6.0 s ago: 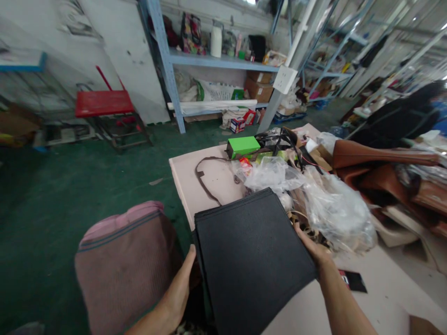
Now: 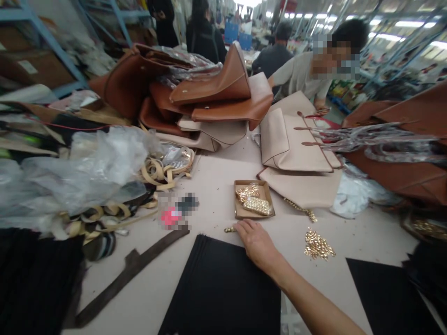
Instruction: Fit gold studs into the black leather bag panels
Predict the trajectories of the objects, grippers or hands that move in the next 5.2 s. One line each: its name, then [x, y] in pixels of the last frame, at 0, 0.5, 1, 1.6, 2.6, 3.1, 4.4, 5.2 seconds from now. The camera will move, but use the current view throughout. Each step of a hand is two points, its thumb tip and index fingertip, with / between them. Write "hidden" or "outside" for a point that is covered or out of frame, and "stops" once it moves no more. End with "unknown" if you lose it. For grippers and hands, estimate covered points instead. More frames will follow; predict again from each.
stack of black leather panels: [223, 288] [223, 288] [223, 288] [231, 329] [204, 317] outside outside outside
strip of gold studs: [231, 229] [231, 229] [234, 227] [320, 310] [260, 320] outside outside outside
right hand: [244, 235]/[233, 227] [236, 232]/[236, 227] [238, 228]/[238, 222] [302, 284]/[298, 277] [245, 305]/[250, 309] [197, 332]/[204, 329] outside outside

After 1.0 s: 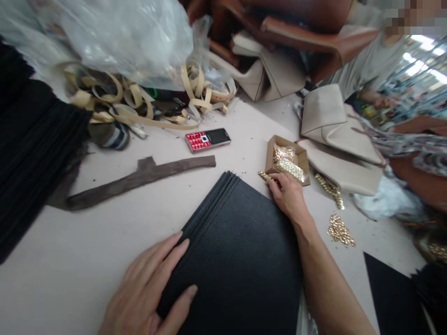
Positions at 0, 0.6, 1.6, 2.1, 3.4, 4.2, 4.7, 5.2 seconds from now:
stack of black leather panels: [239, 261] [246, 281] [220, 256] [136, 283] outside stops
strip of gold studs: [266, 177] [370, 280] [282, 274] [232, 288] hidden hidden hidden hidden
left hand: [186, 288]/[188, 247] [195, 291]/[191, 252] [149, 317]/[153, 274] unknown
right hand: [269, 180]/[267, 177] [353, 247]/[339, 243] [266, 254]/[267, 261] [221, 258]/[225, 260] unknown

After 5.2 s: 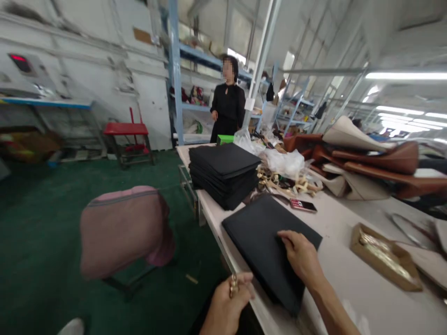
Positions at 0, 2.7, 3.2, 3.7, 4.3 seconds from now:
single black leather panel: [272, 238] hidden hidden hidden outside
right hand: [286, 243]/[278, 242] outside unknown

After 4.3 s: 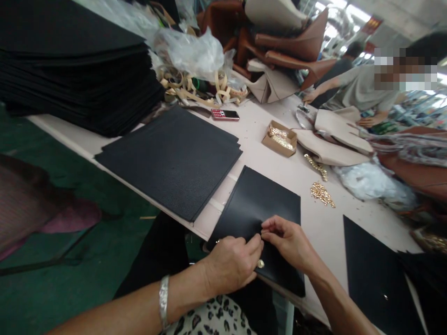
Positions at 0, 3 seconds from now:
single black leather panel: [262, 221] outside
left hand: [256, 273]/[263, 244] [232, 220]/[222, 228]
right hand: [265, 234]/[262, 229] [247, 223]/[242, 225]

